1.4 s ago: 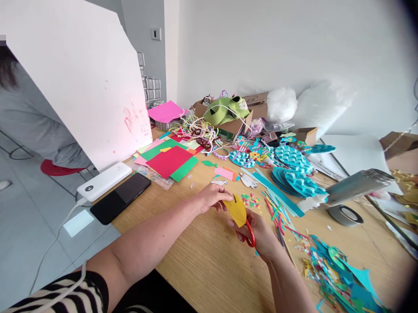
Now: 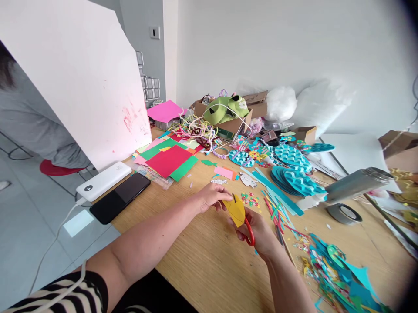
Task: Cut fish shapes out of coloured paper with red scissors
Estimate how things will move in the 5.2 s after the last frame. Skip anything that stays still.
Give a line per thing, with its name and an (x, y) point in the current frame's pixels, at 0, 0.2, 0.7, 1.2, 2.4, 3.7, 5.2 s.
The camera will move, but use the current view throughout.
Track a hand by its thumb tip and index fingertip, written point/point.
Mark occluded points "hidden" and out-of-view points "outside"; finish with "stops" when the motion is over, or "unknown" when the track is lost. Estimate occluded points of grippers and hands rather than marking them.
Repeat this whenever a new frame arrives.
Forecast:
red-handled scissors: (245, 225) (245, 225) (245, 225) (245, 225) (253, 209) (256, 208) (239, 214)
yellow paper piece: (236, 210) (236, 209) (236, 210) (236, 210) (224, 192) (230, 194) (226, 188)
left hand: (235, 199)/(230, 199) (235, 199)/(230, 199) (234, 199)/(230, 199) (235, 199)/(231, 199) (226, 193)/(225, 189) (241, 201)/(238, 199) (236, 195)/(234, 190)
right hand: (226, 225)/(232, 219) (225, 223)/(232, 219) (225, 224)/(237, 220) (226, 222)/(237, 220) (236, 206)/(244, 210) (243, 200)/(246, 206) (232, 204)/(233, 215)

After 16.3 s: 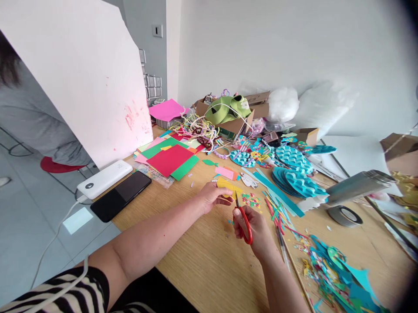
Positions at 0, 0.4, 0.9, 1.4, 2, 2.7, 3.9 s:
yellow paper piece: (229, 188) (228, 189) (228, 190) (228, 189) (227, 189) (228, 190) (226, 198)

